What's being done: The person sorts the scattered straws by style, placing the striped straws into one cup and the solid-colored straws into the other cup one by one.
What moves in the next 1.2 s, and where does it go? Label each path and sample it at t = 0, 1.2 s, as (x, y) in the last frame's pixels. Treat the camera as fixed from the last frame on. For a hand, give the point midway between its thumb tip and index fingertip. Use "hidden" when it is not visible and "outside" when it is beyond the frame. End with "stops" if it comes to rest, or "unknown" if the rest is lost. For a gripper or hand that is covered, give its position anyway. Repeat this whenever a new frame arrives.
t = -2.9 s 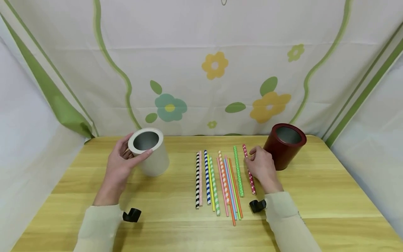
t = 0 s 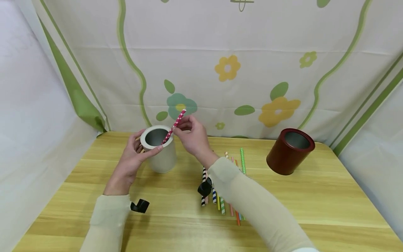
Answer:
red straw with white pattern: (171, 132) (163, 134)

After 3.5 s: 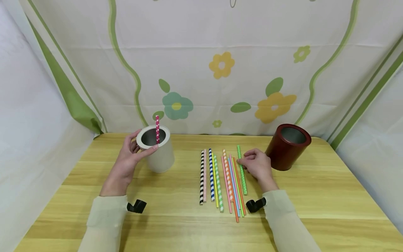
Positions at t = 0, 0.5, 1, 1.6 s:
green straw with white dots: (242, 171) (242, 171) (242, 169) (242, 155)
right hand: (242, 159) (241, 160) (242, 157) (247, 143)

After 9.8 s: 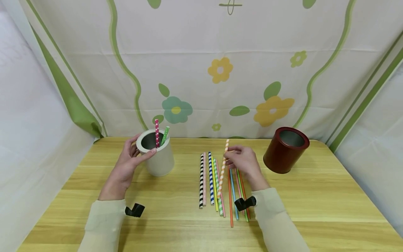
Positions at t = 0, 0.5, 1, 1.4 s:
orange and white striped straw: (223, 168) (221, 160) (215, 140) (202, 128)
right hand: (226, 152) (228, 143) (225, 126) (212, 115)

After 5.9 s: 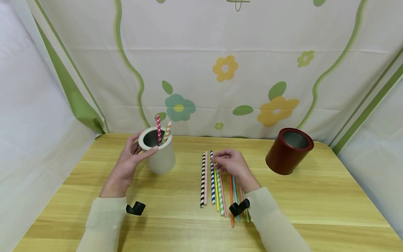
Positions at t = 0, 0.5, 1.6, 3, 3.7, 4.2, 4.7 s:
light green and white striped straw: (220, 187) (220, 187) (219, 186) (216, 186) (217, 183) (218, 175) (217, 163)
right hand: (213, 158) (216, 165) (217, 168) (212, 169) (215, 163) (219, 154) (221, 141)

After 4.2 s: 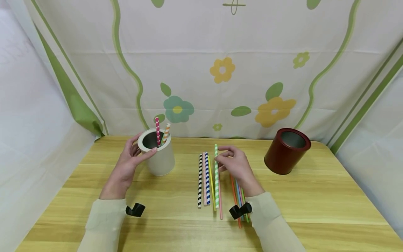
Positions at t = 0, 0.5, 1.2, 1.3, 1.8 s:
light green and white striped straw: (217, 176) (215, 163) (205, 139) (204, 137) (196, 125)
right hand: (217, 154) (220, 142) (218, 124) (218, 122) (210, 114)

